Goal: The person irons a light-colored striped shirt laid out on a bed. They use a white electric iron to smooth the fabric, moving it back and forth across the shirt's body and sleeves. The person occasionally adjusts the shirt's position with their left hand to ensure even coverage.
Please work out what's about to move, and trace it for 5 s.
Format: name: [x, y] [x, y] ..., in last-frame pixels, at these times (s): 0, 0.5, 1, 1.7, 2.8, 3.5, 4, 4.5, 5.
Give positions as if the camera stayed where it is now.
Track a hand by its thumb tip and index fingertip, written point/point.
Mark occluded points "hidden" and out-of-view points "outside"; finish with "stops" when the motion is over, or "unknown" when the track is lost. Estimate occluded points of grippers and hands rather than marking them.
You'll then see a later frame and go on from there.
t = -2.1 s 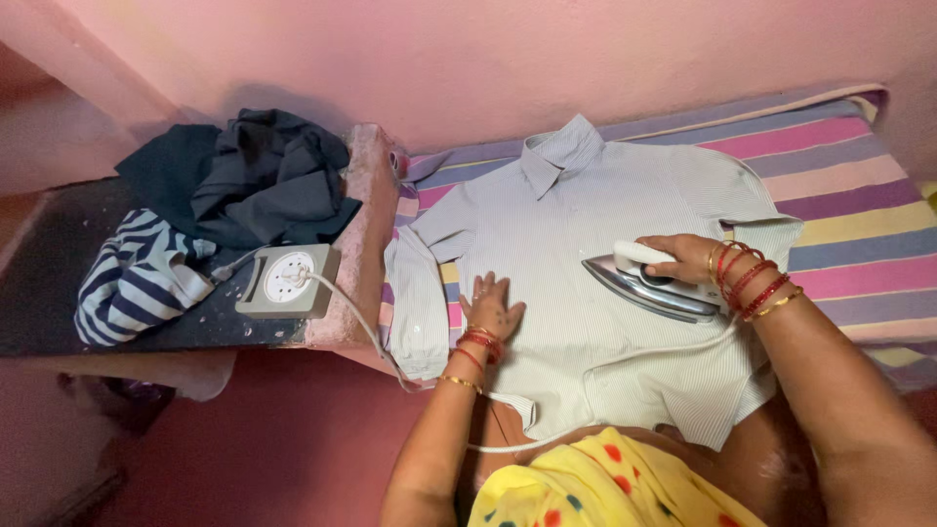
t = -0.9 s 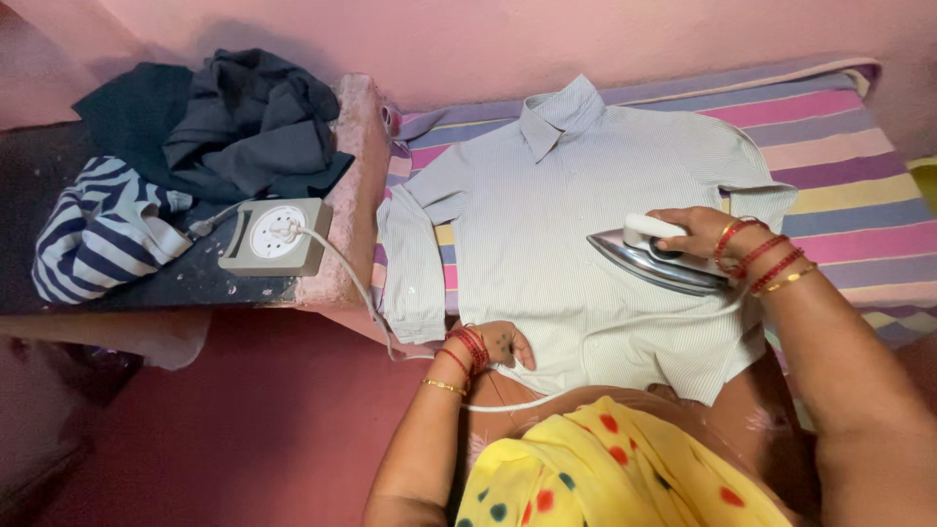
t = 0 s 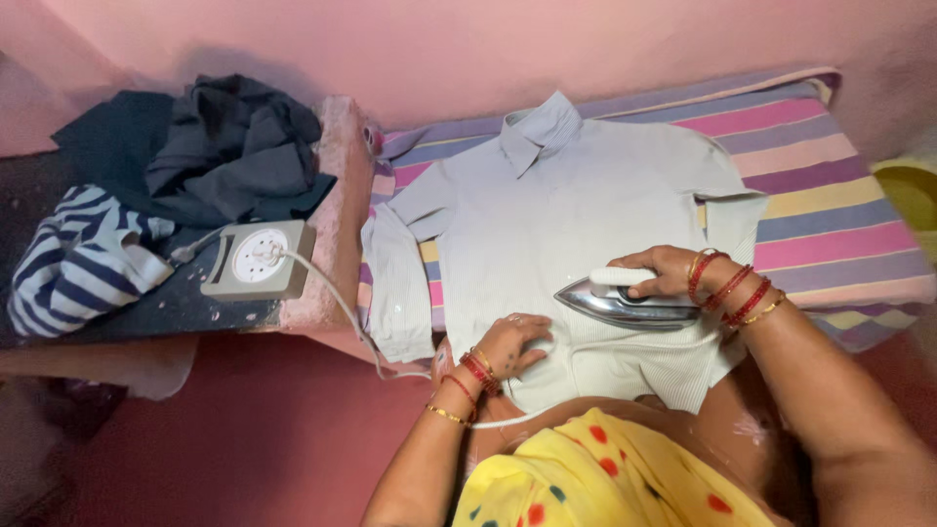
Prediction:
white and chrome electric iron: [625, 300] [652, 249] [650, 223] [527, 261] [526, 189] [514, 184] [501, 185] [486, 190] [483, 190]
left hand: [543, 356]/[550, 338] [466, 305]/[465, 293] [459, 306]/[446, 282] [459, 302]/[446, 278] [485, 320]/[451, 283] [493, 338]/[447, 279] stops
right hand: [632, 297]/[608, 266] [653, 231]/[663, 217] [649, 207]/[677, 191] [518, 239]/[540, 229] [515, 163]/[537, 160] [504, 161]/[517, 157] [488, 162]/[505, 154] [472, 168]/[487, 159] [471, 168]/[484, 160]

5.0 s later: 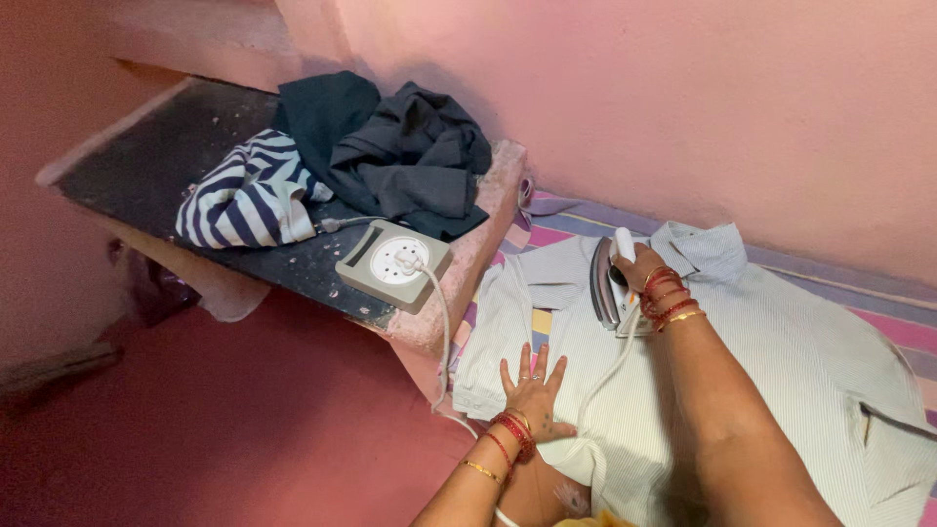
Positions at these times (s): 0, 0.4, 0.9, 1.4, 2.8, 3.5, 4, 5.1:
white and chrome electric iron: [615, 283] [612, 312] [602, 345] [590, 367] [589, 381] [611, 307] [613, 298] [653, 305]
left hand: [572, 437]/[559, 355] [563, 419]/[557, 345] [547, 385]/[532, 323] [543, 374]/[527, 323] [535, 392]/[550, 346] [533, 400]/[551, 366] stops
right hand: [615, 259]/[627, 255] [612, 290]/[622, 282] [601, 326]/[611, 312] [590, 349]/[596, 325] [587, 359]/[604, 346] [609, 283]/[627, 280] [612, 275]/[632, 275] [659, 278]/[674, 282]

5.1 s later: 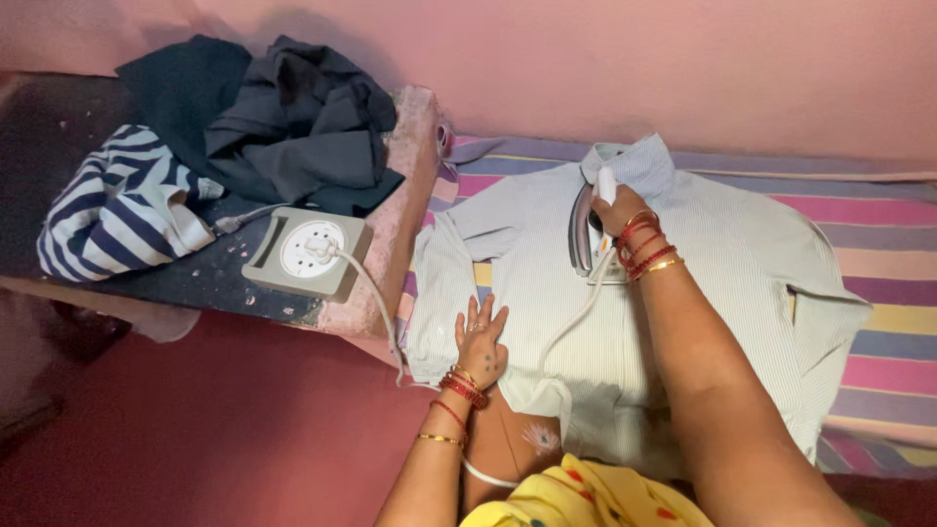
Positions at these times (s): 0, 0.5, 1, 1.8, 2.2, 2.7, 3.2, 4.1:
white and chrome electric iron: [594, 228] [589, 269] [589, 326] [578, 340] [554, 318] [533, 352] [528, 309] [548, 289]
light pinstriped collared shirt: [632, 293] [632, 293] [632, 293] [648, 310] [648, 304] [650, 300] [646, 303] [634, 309]
left hand: [494, 349]/[504, 309] [497, 345]/[504, 303] [499, 352]/[501, 308] [495, 373]/[482, 377] [491, 370]/[485, 374] [496, 358]/[490, 360] [497, 364]/[490, 365] [498, 364]/[500, 339]
right hand: [595, 200]/[611, 200] [586, 242]/[611, 242] [583, 303]/[607, 296] [578, 333]/[587, 282] [552, 310]/[556, 264] [527, 343]/[522, 298] [530, 295]/[543, 261] [550, 274]/[565, 253]

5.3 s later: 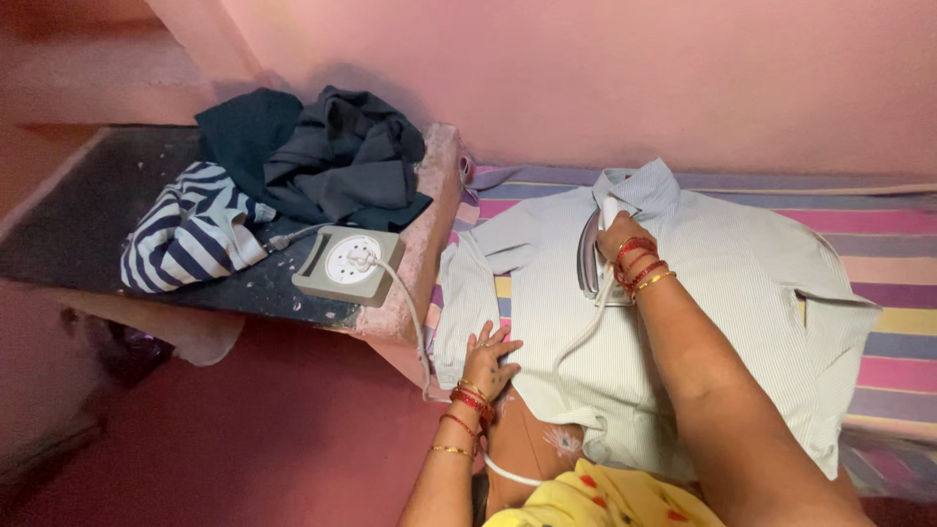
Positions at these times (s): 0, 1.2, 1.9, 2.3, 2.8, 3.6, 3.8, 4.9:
white and chrome electric iron: [600, 252] [610, 409] [726, 369] [709, 335] [706, 345] [708, 345] [699, 338] [690, 378]
left hand: [518, 370]/[520, 344] [538, 344]/[593, 350] [566, 348]/[559, 319] [564, 348]/[545, 321] [552, 302]/[520, 278] [544, 312]/[526, 290] stops
right hand: [603, 233]/[622, 224] [623, 407]/[634, 353] [726, 360]/[747, 331] [712, 317]/[729, 305] [707, 329]/[719, 291] [710, 334]/[702, 295] [703, 327]/[693, 287] [709, 383]/[678, 345]

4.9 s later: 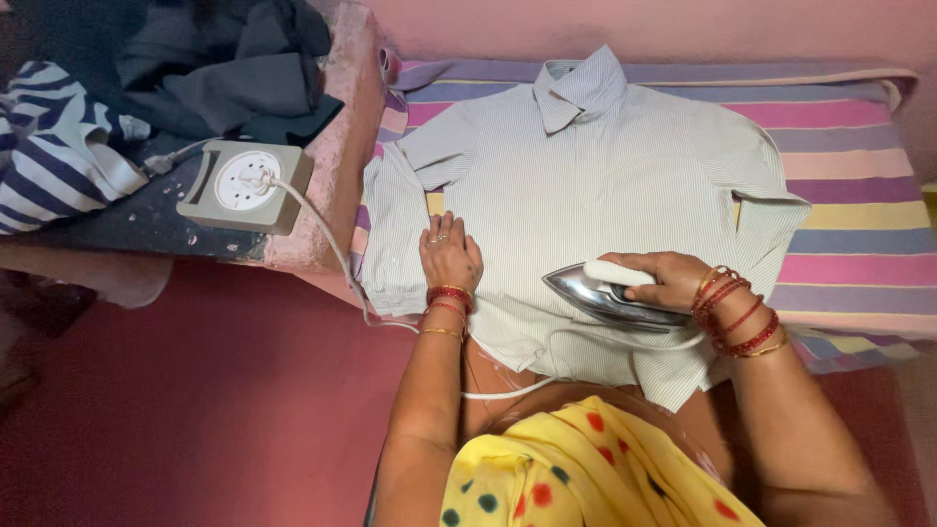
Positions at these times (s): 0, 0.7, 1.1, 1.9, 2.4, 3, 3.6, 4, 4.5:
white and chrome electric iron: [615, 294] [639, 316] [643, 269] [635, 216] [616, 209] [632, 205] [615, 181] [613, 179] [624, 163]
left hand: [468, 238]/[458, 220] [464, 249]/[456, 232] [464, 247]/[456, 230] [466, 251]/[457, 233] [467, 252]/[458, 235] stops
right hand: [632, 298]/[606, 261] [647, 312]/[637, 266] [649, 255]/[667, 219] [639, 206]/[631, 175] [617, 199]/[609, 166] [635, 191]/[637, 160] [616, 165]/[618, 135] [616, 161]/[623, 143] [624, 138]/[646, 133]

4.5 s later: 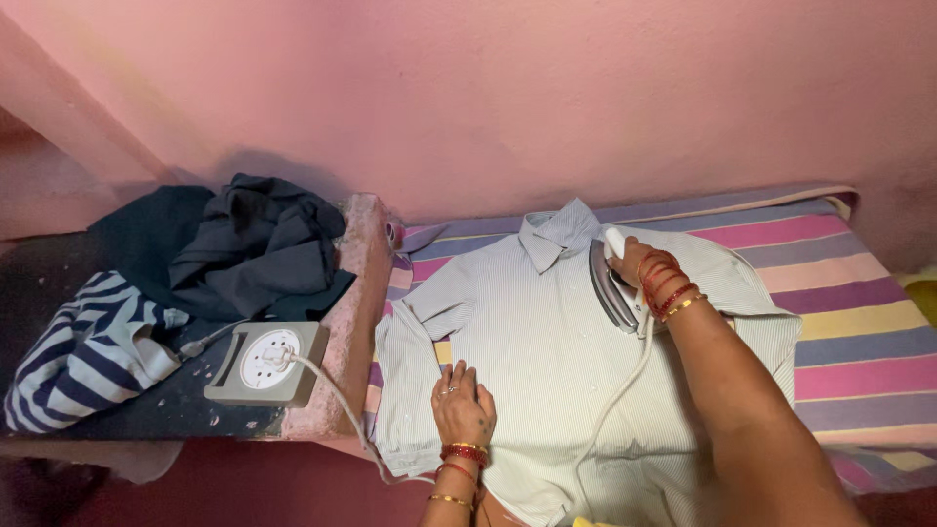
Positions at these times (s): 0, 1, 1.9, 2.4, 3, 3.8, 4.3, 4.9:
white and chrome electric iron: [616, 281] [660, 293] [617, 277] [656, 342] [691, 342] [668, 395] [627, 409] [555, 357]
right hand: [611, 260]/[631, 252] [656, 267]/[677, 266] [611, 254]/[626, 252] [652, 318]/[674, 312] [689, 318]/[710, 319] [658, 370]/[673, 365] [623, 382]/[631, 379] [556, 335]/[564, 330]

